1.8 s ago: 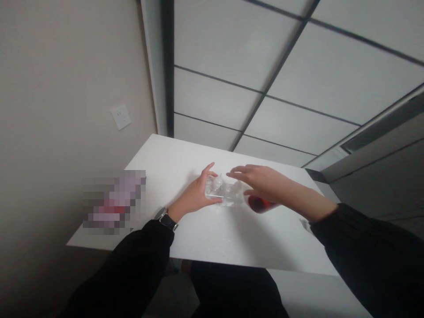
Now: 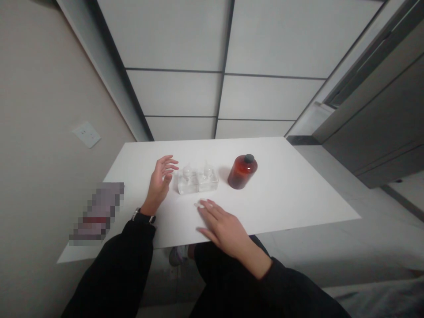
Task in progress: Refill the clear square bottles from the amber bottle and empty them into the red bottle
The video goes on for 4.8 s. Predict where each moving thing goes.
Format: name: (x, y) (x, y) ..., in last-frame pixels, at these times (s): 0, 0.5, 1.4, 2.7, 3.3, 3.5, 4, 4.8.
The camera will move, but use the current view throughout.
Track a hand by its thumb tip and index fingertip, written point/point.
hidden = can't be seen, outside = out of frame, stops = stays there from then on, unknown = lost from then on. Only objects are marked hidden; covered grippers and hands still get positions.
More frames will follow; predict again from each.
crumpled white tissue: (199, 205) (174, 213) (188, 227) (202, 194) (223, 192) (207, 193) (198, 199) (173, 214)
clear square bottle: (188, 183) (188, 183) (188, 183) (188, 177) (188, 179) (188, 176) (184, 173) (184, 176)
translucent white pump head: (187, 173) (187, 173) (187, 173) (187, 169) (188, 170) (188, 167) (184, 164) (184, 167)
left hand: (170, 174)/(172, 158) (167, 170)/(173, 158) (167, 167)/(176, 158) (201, 188)/(188, 158) (194, 189)/(184, 156) (192, 186)/(182, 154) stops
right hand: (199, 231)/(196, 209) (165, 260)/(171, 219) (169, 293)/(183, 233) (196, 215)/(198, 199) (220, 206)/(221, 191) (202, 210)/(202, 194) (210, 215)/(196, 202) (176, 231)/(171, 215)

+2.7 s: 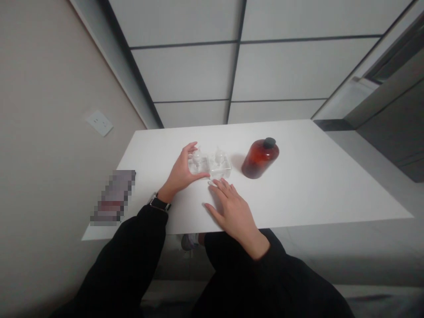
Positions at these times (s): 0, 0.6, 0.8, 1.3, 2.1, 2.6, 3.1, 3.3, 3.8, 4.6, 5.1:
crumpled white tissue: (213, 183) (235, 181) (217, 182) (208, 187) (182, 202) (318, 193) (198, 210) (239, 198) (295, 180) (324, 170) (332, 174)
amber bottle with black cap: (260, 158) (260, 158) (260, 158) (260, 158) (260, 158) (260, 158) (260, 158) (260, 158) (260, 158) (260, 158) (254, 151)
left hand: (211, 176)/(197, 143) (204, 177)/(193, 141) (202, 173)/(191, 140) (199, 169)/(188, 139) (201, 171)/(190, 141) stops
right hand: (206, 203)/(208, 187) (232, 196)/(234, 180) (213, 199)/(212, 183) (221, 204)/(206, 190) (186, 219)/(180, 203) (304, 203)/(306, 189) (186, 243)/(189, 213) (232, 220)/(229, 200) (291, 193)/(281, 180) (324, 179)/(316, 168) (245, 166)/(253, 148)

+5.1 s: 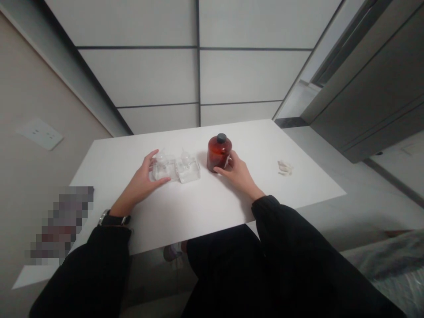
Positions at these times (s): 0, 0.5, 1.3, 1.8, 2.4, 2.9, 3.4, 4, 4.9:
crumpled white tissue: (285, 168) (257, 170) (213, 174) (255, 159) (260, 178) (187, 222) (285, 178) (249, 189) (181, 211)
amber bottle with black cap: (219, 154) (210, 143) stops
right hand: (214, 168)/(221, 150) (252, 155)/(251, 147) (219, 177)/(212, 172) (258, 163)/(251, 157) (263, 187)/(257, 182) (197, 241)/(185, 227) (285, 185)/(279, 176) (183, 223)/(172, 214) (192, 230)/(182, 214)

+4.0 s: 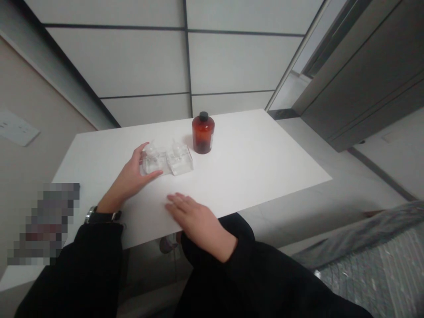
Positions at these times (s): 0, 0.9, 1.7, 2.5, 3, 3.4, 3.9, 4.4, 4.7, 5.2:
crumpled white tissue: (241, 179) (174, 203) (213, 179) (210, 173) (208, 170) (188, 184) (248, 155) (198, 176) (264, 151) (260, 158)
right hand: (177, 215)/(165, 207) (186, 222)/(175, 206) (223, 197)/(213, 183) (182, 223)/(173, 205) (204, 195)/(204, 176) (192, 214)/(187, 190) (232, 171)/(243, 156) (199, 203)/(196, 180) (252, 163)/(255, 151) (259, 161)/(261, 154)

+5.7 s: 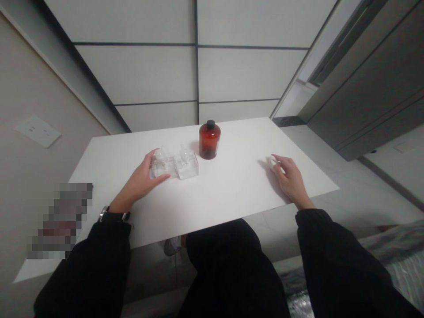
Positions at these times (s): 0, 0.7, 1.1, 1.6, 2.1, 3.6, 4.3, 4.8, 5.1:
clear square bottle: (164, 168) (163, 168) (164, 169) (164, 170) (162, 183) (175, 196) stops
clear square bottle: (187, 165) (187, 165) (187, 165) (187, 165) (187, 165) (187, 165) (196, 174) (200, 181) (200, 186)
translucent white pump head: (162, 157) (161, 158) (161, 158) (162, 159) (160, 172) (174, 188) stops
left hand: (170, 174)/(159, 150) (170, 174)/(159, 150) (169, 174)/(160, 150) (169, 176)/(159, 156) (168, 191)/(157, 171) (168, 176)/(163, 148) (194, 161)/(197, 160) (192, 162)/(198, 167) (188, 160)/(198, 172)
right hand: (274, 165)/(270, 157) (286, 162)/(289, 175) (298, 160)/(289, 169) (297, 160)/(279, 164) (294, 162)/(275, 168) (163, 202)/(171, 185) (178, 197)/(202, 165) (175, 202)/(207, 165) (174, 204)/(205, 167)

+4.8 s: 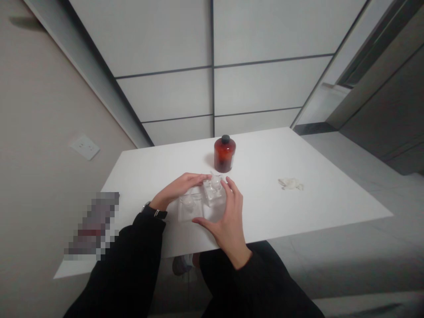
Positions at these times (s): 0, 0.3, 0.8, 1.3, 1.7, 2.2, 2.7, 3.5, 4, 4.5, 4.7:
translucent white pump head: (188, 202) (188, 202) (188, 200) (188, 200) (188, 201) (186, 200) (181, 185) (184, 184) (181, 183) stops
left hand: (207, 177)/(212, 181) (202, 175)/(213, 186) (204, 189)/(210, 191) (204, 190)/(210, 191) (205, 189)/(209, 189) (185, 216)/(197, 201) (185, 198)/(195, 189) (184, 193)/(195, 177) (180, 194)/(192, 164) stops

